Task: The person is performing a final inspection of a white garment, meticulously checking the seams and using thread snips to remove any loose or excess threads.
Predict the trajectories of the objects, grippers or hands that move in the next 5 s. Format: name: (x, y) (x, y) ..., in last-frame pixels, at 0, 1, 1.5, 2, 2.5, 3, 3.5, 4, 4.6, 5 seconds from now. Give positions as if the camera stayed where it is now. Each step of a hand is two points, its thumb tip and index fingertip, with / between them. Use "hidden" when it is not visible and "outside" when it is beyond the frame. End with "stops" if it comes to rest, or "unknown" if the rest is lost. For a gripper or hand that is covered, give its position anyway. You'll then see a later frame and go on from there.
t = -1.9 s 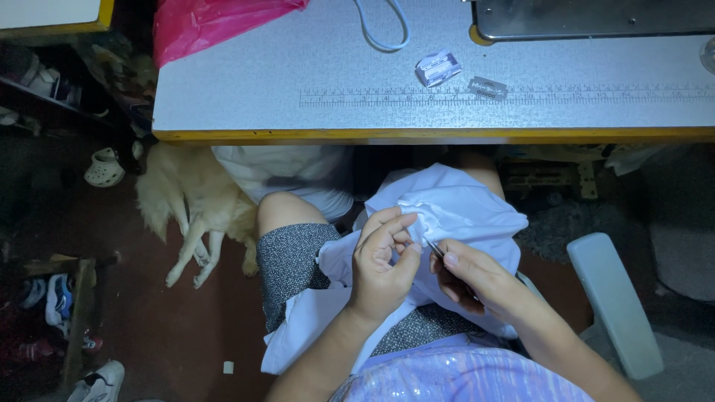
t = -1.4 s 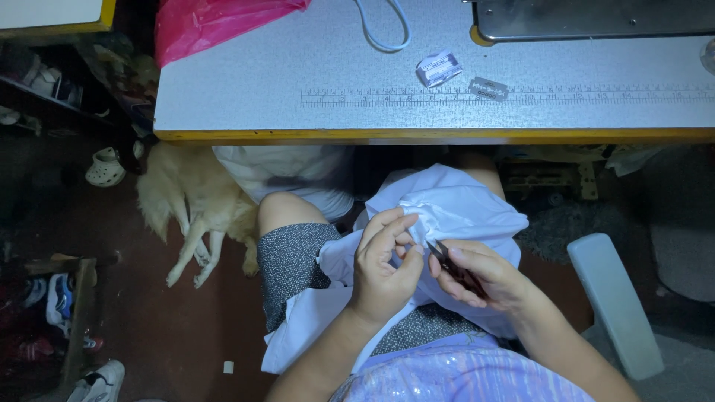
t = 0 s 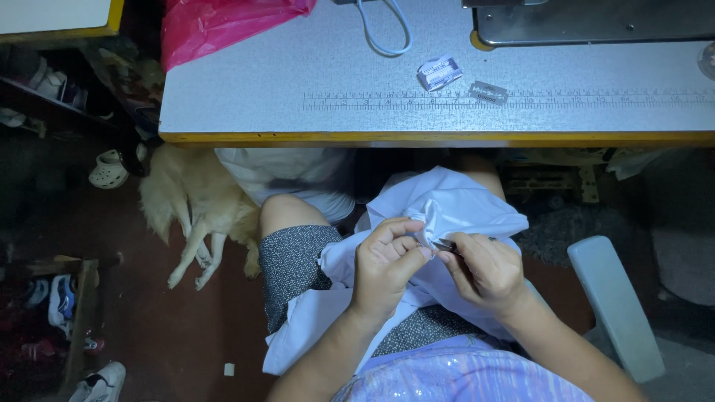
white garment: (445, 226) (437, 240) (431, 260) (429, 255) (429, 252) (437, 228) stops
red thread snips: (452, 252) (446, 232) (447, 234) (448, 232) (462, 230) (451, 252) (448, 250) stops
left hand: (427, 250)/(422, 227) (407, 235)/(415, 229) (404, 236)/(408, 219) (411, 231)/(398, 206) (415, 234)/(401, 203) (418, 238)/(403, 210) (420, 240)/(403, 211) (418, 240)/(402, 211) (419, 241)/(404, 211) (420, 240)/(411, 211)
right hand: (442, 250)/(445, 242) (443, 239)/(446, 232) (429, 240)/(428, 229) (430, 240)/(432, 237) (439, 236)/(446, 212) (447, 252)/(449, 246) (445, 251)/(447, 245) (445, 242)/(439, 246) (442, 242)/(440, 242) (439, 244)/(439, 241)

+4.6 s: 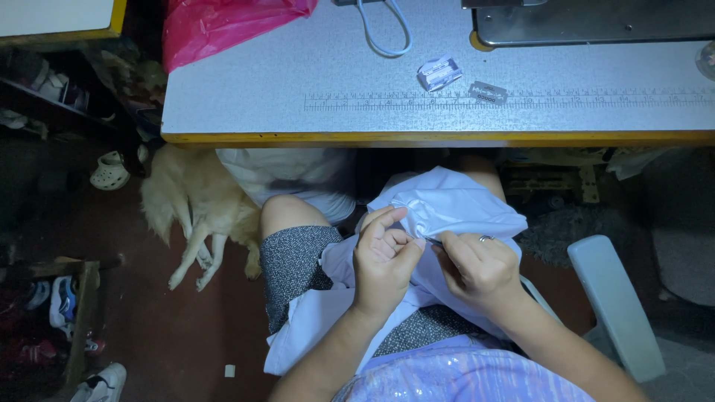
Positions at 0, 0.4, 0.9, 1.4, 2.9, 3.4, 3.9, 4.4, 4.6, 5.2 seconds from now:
white garment: (438, 226) (438, 227) (437, 224) (434, 258) (431, 253) (530, 231) (432, 264) (457, 255) (436, 263) (429, 264)
red thread snips: (441, 248) (445, 249) (438, 247) (455, 225) (478, 210) (495, 215) (511, 220) (563, 237) (556, 228) (480, 238)
left hand: (420, 242)/(405, 212) (421, 241)/(412, 212) (427, 244)/(426, 230) (420, 244)/(417, 215) (409, 235)/(389, 214) (594, 316)/(585, 318) (399, 274)/(390, 263) (462, 314)/(443, 299) (429, 276)/(425, 261) (395, 240)/(388, 172)
right hand: (443, 242)/(441, 242) (440, 245)/(440, 242) (445, 239)/(438, 239) (433, 239)/(435, 219) (446, 218)/(458, 208) outside (491, 225)/(491, 224) (540, 232)/(528, 223) (535, 232)/(517, 219) (473, 248)/(462, 250)

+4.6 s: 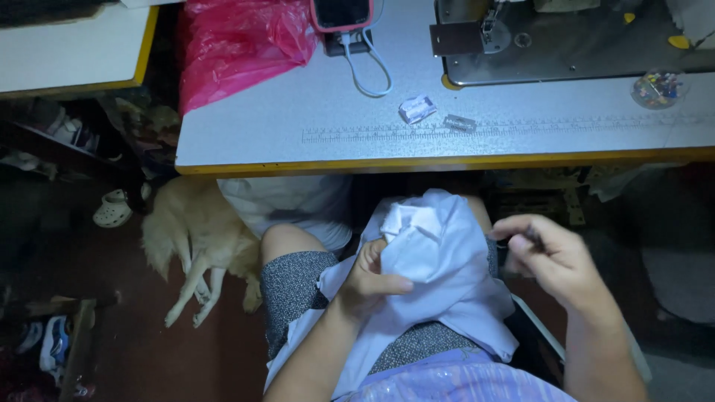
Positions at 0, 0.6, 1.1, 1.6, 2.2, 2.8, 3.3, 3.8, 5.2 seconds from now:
white garment: (425, 268) (419, 271) (432, 273) (434, 267) (428, 267) (426, 269) (440, 273) stops
red thread snips: (533, 238) (468, 253) (567, 245) (535, 110) (542, 108) stops
metal razor blade: (460, 123) (460, 123) (460, 123) (460, 123) (455, 130) (472, 219) (516, 211) (469, 220) (439, 219)
left hand: (418, 280)/(415, 268) (388, 251)/(379, 192) (381, 221)/(383, 219) (403, 231)/(395, 215) (387, 249)/(387, 201) (398, 233)/(394, 201) (444, 256)/(444, 240) (434, 234)/(434, 240) (423, 223)/(424, 226)
right hand: (513, 242)/(497, 231) (462, 261)/(451, 263) (550, 253)/(544, 260) (527, 117)/(537, 95) (460, 160)/(466, 130) (467, 227)/(477, 225) (512, 220)/(508, 213) (468, 221)/(467, 228) (442, 226)/(444, 228)

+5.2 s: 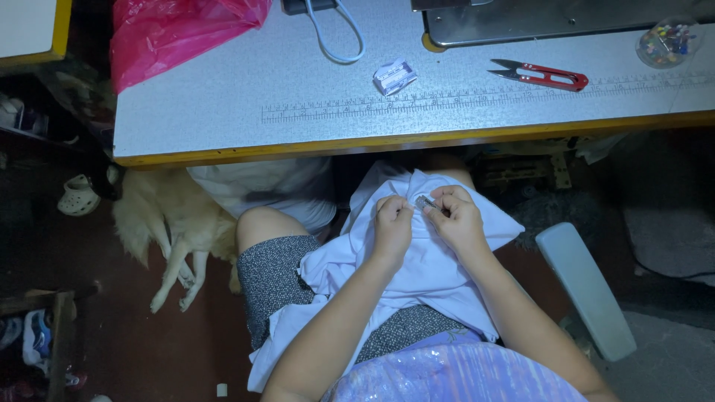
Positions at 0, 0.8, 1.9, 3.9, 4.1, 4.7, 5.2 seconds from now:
white garment: (422, 262) (421, 262) (419, 255) (416, 250) (415, 231) (171, 329) outside
metal razor blade: (425, 204) (424, 203) hidden (474, 88) stops
left hand: (408, 208)/(408, 211) (407, 208)/(406, 212) (393, 211)/(396, 205) (189, 278)/(177, 294) (195, 286)/(175, 297) (128, 362)/(100, 357) outside
right hand: (428, 208)/(430, 211) (427, 208)/(430, 213) (457, 181)/(458, 189) unknown

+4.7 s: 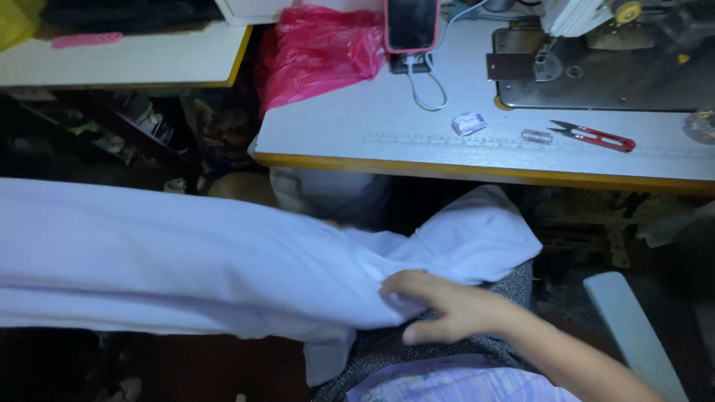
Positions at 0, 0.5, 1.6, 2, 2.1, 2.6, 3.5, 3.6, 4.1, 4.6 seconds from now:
white garment: (290, 268) (127, 254) (188, 197) (213, 241) (276, 228) (504, 276) (474, 277) (471, 279) (477, 279) (482, 278)
left hand: (269, 275)/(254, 267) (227, 350)/(211, 337) (132, 362)/(74, 333) (162, 287)/(96, 244) (196, 266)/(129, 217) (399, 273)/(385, 208) (444, 288)/(423, 230) (446, 283)/(426, 230) (426, 263)/(426, 243) (426, 255)/(438, 238)
right hand: (406, 334)/(382, 289) (271, 307)/(270, 268) (261, 244)/(255, 230) (454, 174)/(444, 160) (580, 167)/(565, 147) (699, 237)/(699, 201) (487, 268)/(492, 239) (474, 266)/(481, 241) (543, 180)/(548, 161) (467, 275)/(468, 279)

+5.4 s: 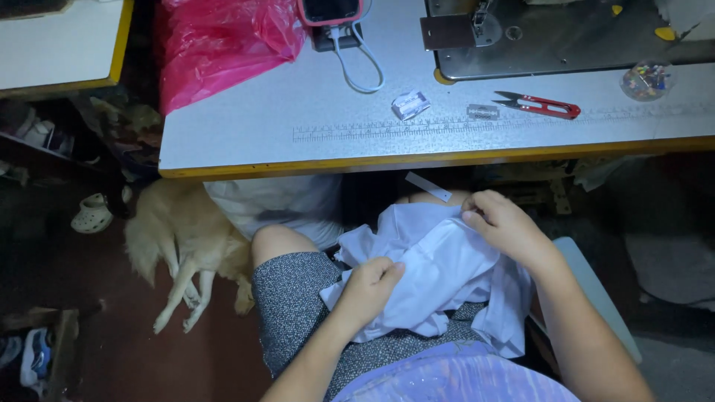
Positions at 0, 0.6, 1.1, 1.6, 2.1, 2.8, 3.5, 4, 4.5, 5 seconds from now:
white garment: (441, 268) (458, 270) (448, 268) (440, 249) (440, 246) (437, 245) (439, 244) stops
red thread snips: (540, 105) (529, 104) (565, 130) (449, 299) (449, 302) (449, 300) (456, 296) (451, 298) (450, 296) (451, 289)
left hand: (401, 265)/(392, 284) (431, 275)/(441, 267) (415, 275)/(417, 247) (390, 280)/(409, 244) (394, 284)/(414, 245) (396, 285)/(415, 244) (399, 277)/(417, 250) (394, 283)/(418, 253) (393, 285)/(423, 257) (414, 273)/(419, 258)
right hand: (462, 213)/(464, 212) (539, 118)/(538, 87) (587, 124)/(582, 129) (441, 276)/(406, 288) (439, 275)/(408, 293) (439, 277)/(412, 290) (448, 272)/(418, 288) (441, 272)/(411, 290) (441, 273)/(416, 292) (443, 271)/(422, 290)

